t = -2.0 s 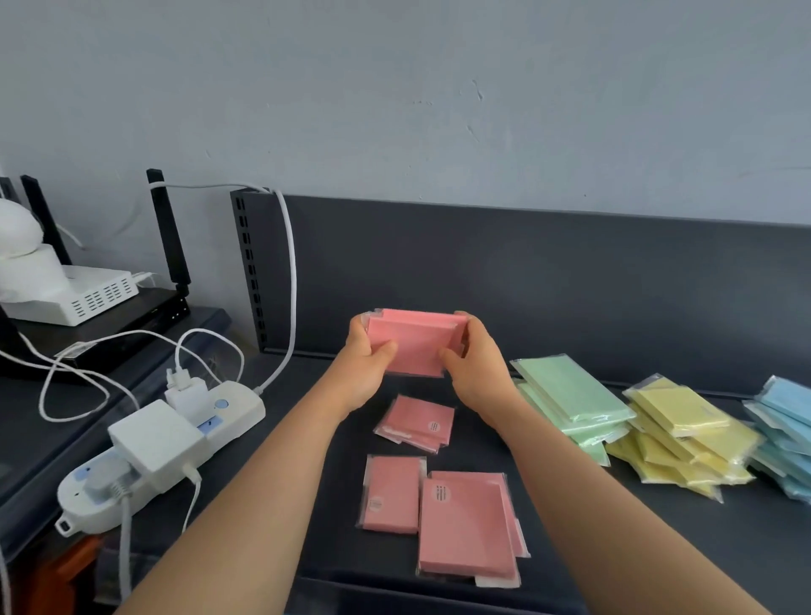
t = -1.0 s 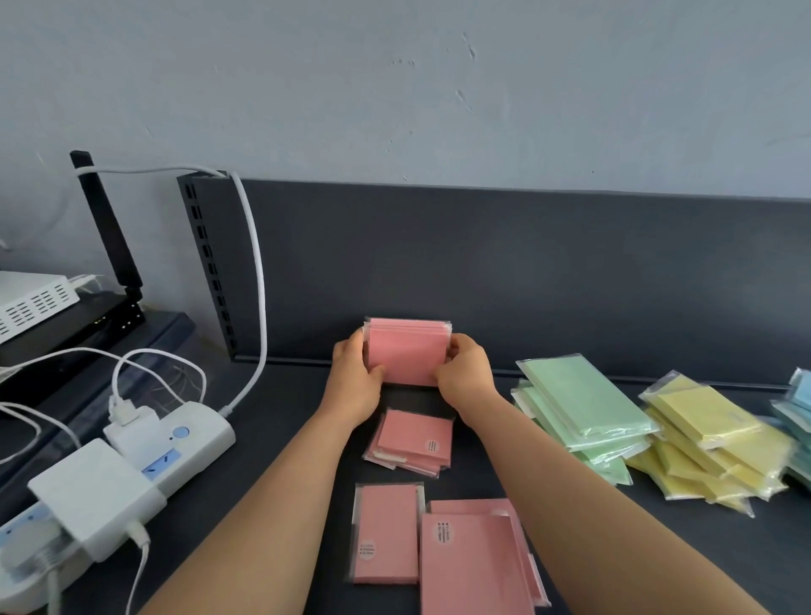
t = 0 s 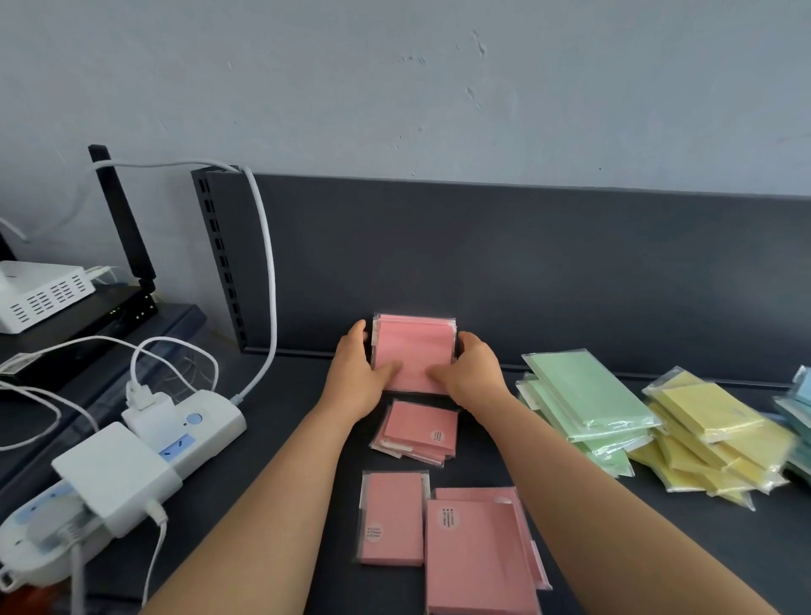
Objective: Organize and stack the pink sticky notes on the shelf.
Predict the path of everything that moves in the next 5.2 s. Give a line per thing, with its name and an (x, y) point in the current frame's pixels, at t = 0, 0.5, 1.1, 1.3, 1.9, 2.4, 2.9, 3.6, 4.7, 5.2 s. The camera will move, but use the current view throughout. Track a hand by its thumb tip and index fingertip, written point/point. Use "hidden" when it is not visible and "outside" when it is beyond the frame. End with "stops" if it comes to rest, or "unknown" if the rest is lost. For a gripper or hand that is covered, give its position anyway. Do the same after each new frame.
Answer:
stack of square pink sticky notes: (480, 553) (480, 553) (473, 543) (477, 546) (465, 496) (444, 462) (444, 460) (313, 400) (406, 374) (409, 367)
stack of small pink sticky notes: (418, 430) (418, 430) (418, 430) (418, 430) (418, 430) hidden hidden (408, 445) (418, 465) (418, 465)
left hand: (399, 360)/(364, 316) (403, 384)/(373, 356) (482, 556)/(441, 465) (484, 556)/(446, 460) (471, 513)/(450, 457) (426, 466)/(408, 444) (429, 449)/(410, 418) (291, 405)/(281, 384) (398, 384)/(381, 370) (402, 385)/(385, 353)
right hand: (429, 370)/(443, 350) (448, 386)/(451, 354) (506, 583)/(506, 475) outside/(505, 484) (511, 537)/(502, 465) (517, 488)/(512, 456) (487, 430)/(481, 415) (412, 468)/(405, 418) (427, 402)/(437, 364) (430, 392)/(436, 351)

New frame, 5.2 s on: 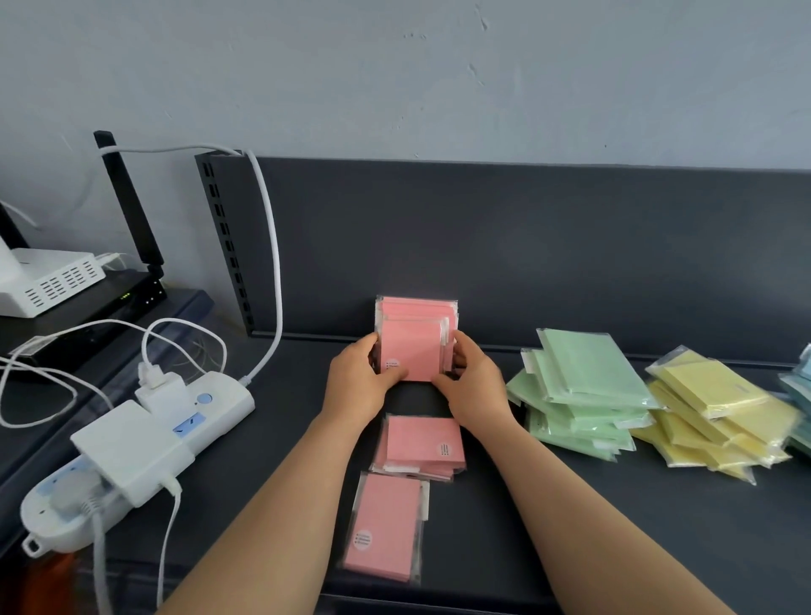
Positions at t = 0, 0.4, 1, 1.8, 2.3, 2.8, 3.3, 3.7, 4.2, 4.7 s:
stack of small pink sticky notes: (423, 444) (423, 444) (451, 431) (450, 425) (469, 428) (444, 446) (421, 411) (413, 382) stops
small pink sticky note pack: (384, 526) (384, 526) (384, 526) (384, 526) (385, 538) (425, 473) (422, 395) (413, 361) stops
left hand: (406, 367)/(389, 335) (404, 369)/(379, 342) (412, 448)/(387, 409) (434, 427)/(432, 393) (399, 521)/(384, 478) (419, 410)/(428, 411) (405, 416)/(391, 387) (395, 380)/(386, 362) (399, 386)/(390, 361) (385, 366)/(366, 343)
right hand: (434, 373)/(439, 333) (441, 374)/(439, 368) (488, 440)/(481, 406) (469, 449)/(470, 399) (486, 445)/(477, 424) (461, 455)/(461, 424) (444, 426)/(456, 367) (430, 389)/(431, 370) (420, 403)/(429, 364) (423, 387)/(430, 356)

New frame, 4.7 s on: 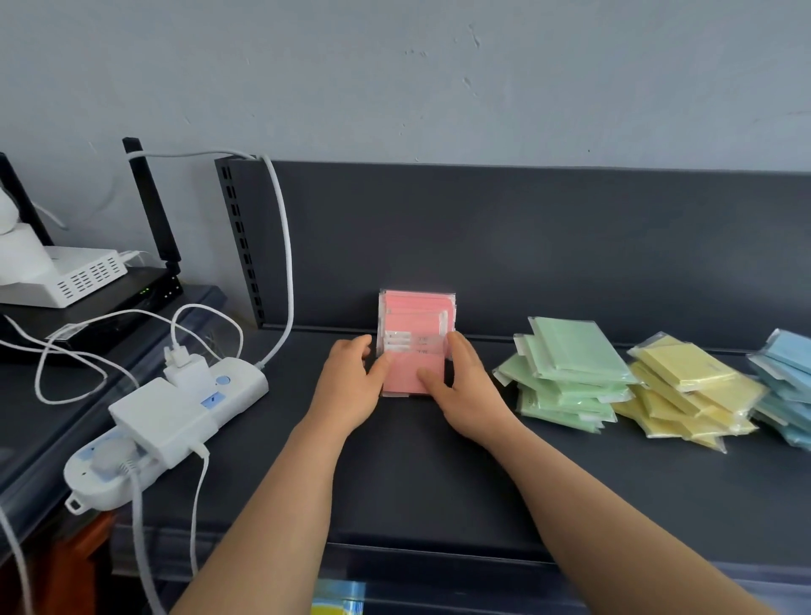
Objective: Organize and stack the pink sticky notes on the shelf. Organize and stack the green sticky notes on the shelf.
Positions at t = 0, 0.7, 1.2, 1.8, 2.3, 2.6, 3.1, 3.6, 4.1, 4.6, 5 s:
stack of small pink sticky notes: (413, 368) (430, 371) stops
stack of large green sticky notes: (580, 350) (577, 347) (524, 355) (485, 383) (514, 397) (475, 397) (462, 387) (461, 386) (468, 403) (494, 404) (435, 385)
stack of small green sticky notes: hidden hidden hidden (597, 365) (597, 365) (586, 363) (592, 376) (648, 491) (657, 507) stops
left hand: (389, 351)/(371, 331) (551, 353)/(535, 344) (512, 361)/(499, 344) (466, 373)/(464, 365) (506, 381)/(497, 374) (451, 379)/(449, 373) (436, 373)/(438, 370) (436, 373)/(438, 370) (441, 382)/(445, 368) (491, 385)/(461, 373) (409, 369)/(399, 365)
right hand: (424, 370)/(430, 342) (622, 360)/(599, 370) (640, 390)/(618, 357) (667, 361)/(651, 338) (585, 428)/(560, 410) (579, 394)/(579, 348) (568, 400)/(567, 364) (597, 466)/(606, 445) (610, 371)/(610, 371) (577, 372)/(570, 362) (565, 382)/(558, 365)

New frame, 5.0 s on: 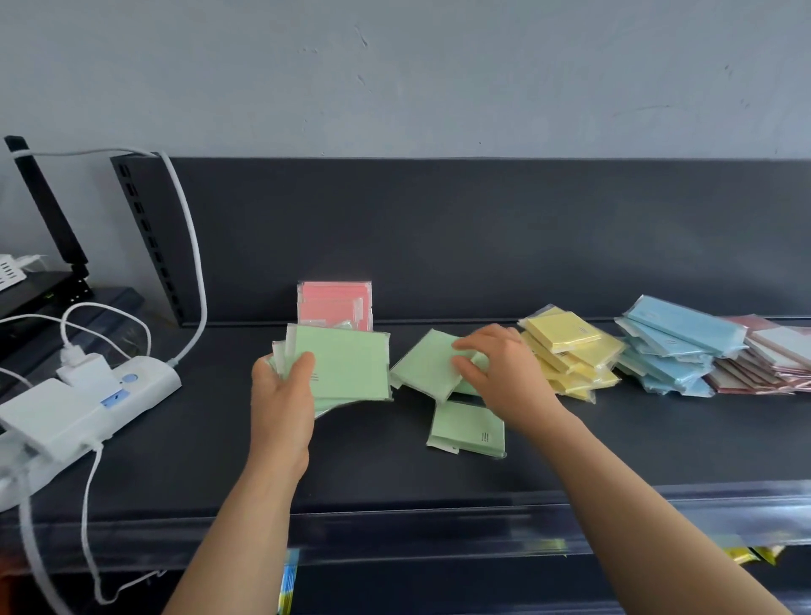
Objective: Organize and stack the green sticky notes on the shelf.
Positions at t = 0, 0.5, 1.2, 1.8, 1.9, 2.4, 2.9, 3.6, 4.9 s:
stack of large green sticky notes: (338, 365) (326, 364) (350, 346) (341, 354) (343, 355) (442, 361) (472, 372) (437, 294) (434, 287)
square green sticky note pack: hidden hidden (456, 362) (457, 401) (451, 416) (443, 432) stops
left hand: (307, 351)/(301, 348) (304, 356)/(293, 335) (328, 343)/(303, 328) (319, 348)/(295, 334) (321, 350)/(297, 335) (411, 353)/(404, 328) (439, 337)/(422, 323) (404, 303)/(400, 288) (414, 316)/(394, 292)
right hand: (455, 353)/(453, 339) (464, 337)/(460, 345) (480, 371)/(472, 350) (456, 398)/(470, 360) (452, 412)/(462, 371) (459, 362)/(455, 324) (481, 377)/(485, 338) (459, 303)/(460, 295) (458, 330)/(454, 303)

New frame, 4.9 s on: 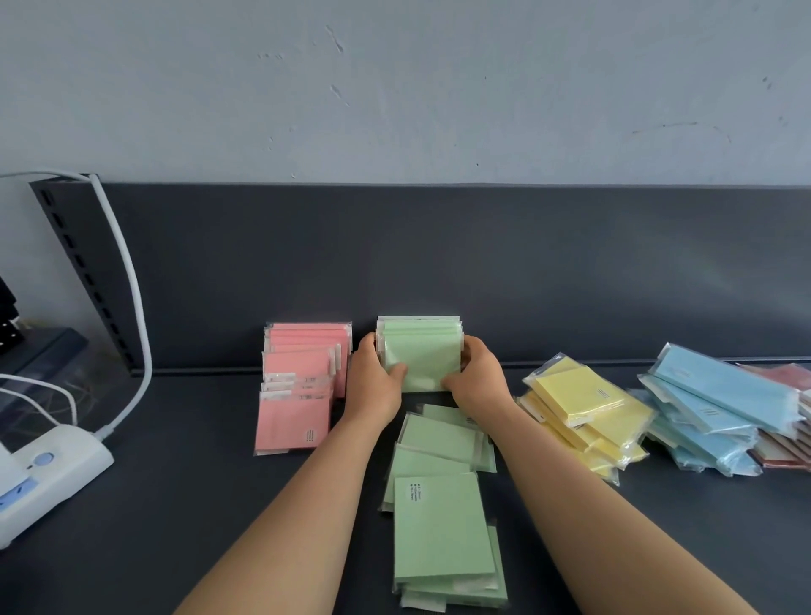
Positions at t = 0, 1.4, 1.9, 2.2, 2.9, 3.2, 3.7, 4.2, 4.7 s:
stack of large green sticky notes: (421, 354) (407, 409) stops
square green sticky note pack: (442, 526) (442, 526) (442, 526) (442, 526) (442, 526) (442, 526) (442, 526) (442, 526) (436, 548)
square green sticky note pack: (438, 437) (394, 444) (370, 435) (344, 410) (325, 443) (327, 432) (358, 419) (310, 440) (307, 471)
square green sticky note pack: (461, 420) (447, 438) (447, 430) (460, 390) (373, 427) (399, 397) (411, 398) (328, 424) (326, 452)
left hand: (401, 362)/(379, 333) (381, 448)/(370, 411) (355, 423)/(346, 398) (330, 388)/(335, 387) (349, 422)/(341, 392) (321, 406)/(332, 392) (371, 394)/(370, 376) (305, 427)/(295, 392) (304, 466)/(287, 424)
right hand: (453, 380)/(448, 347) (489, 451)/(462, 434) (449, 451)/(459, 399) (482, 383)/(483, 364) (402, 419)/(407, 388) (432, 399)/(434, 402) (436, 392)/(447, 362) (400, 484)/(398, 439) (400, 498)/(403, 452)

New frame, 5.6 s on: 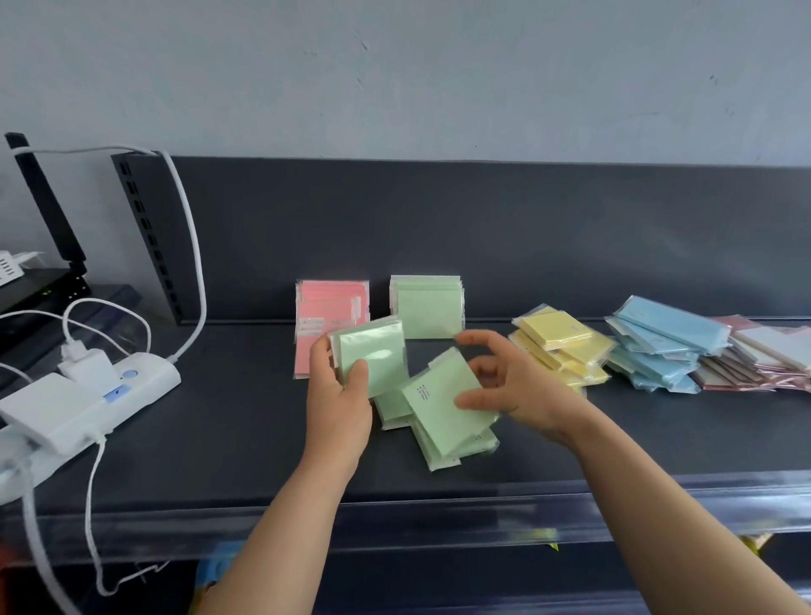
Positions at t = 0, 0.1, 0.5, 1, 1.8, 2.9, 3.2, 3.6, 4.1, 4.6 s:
stack of small green sticky notes: (460, 448) (460, 448) (460, 448) (460, 448) (460, 448) (466, 403) (442, 394) (439, 331) (433, 341) (433, 341)
square green sticky note pack: (450, 399) (449, 378) (434, 348) (443, 314) (432, 322) (436, 310) stops
square green sticky note pack: (365, 358) (380, 356) (391, 339) (437, 291) (430, 298) stops
square green sticky note pack: (374, 356) (388, 355) (404, 343) (439, 295) (430, 302) hidden hidden hidden hidden hidden
small green sticky note pack: (394, 407) (394, 407) (394, 407) (394, 407) (394, 407) (415, 399) (422, 382) (435, 319) stops
left hand: (360, 363)/(357, 331) (372, 354)/(373, 323) (416, 346)/(398, 308) (423, 313)/(412, 284) (411, 337)/(399, 312) (403, 388)/(423, 371) (426, 397)/(406, 350) (426, 333)/(413, 311) (421, 352)/(404, 331) (411, 339)/(399, 320)
right hand: (455, 404)/(453, 346) (454, 374)/(460, 331) (431, 335)/(454, 303) (453, 311)/(456, 291) (444, 337)/(454, 318) (473, 416)/(473, 378) (447, 402)/(447, 364) (451, 341)/(453, 317) (441, 356)/(457, 327) (453, 347)/(470, 313)

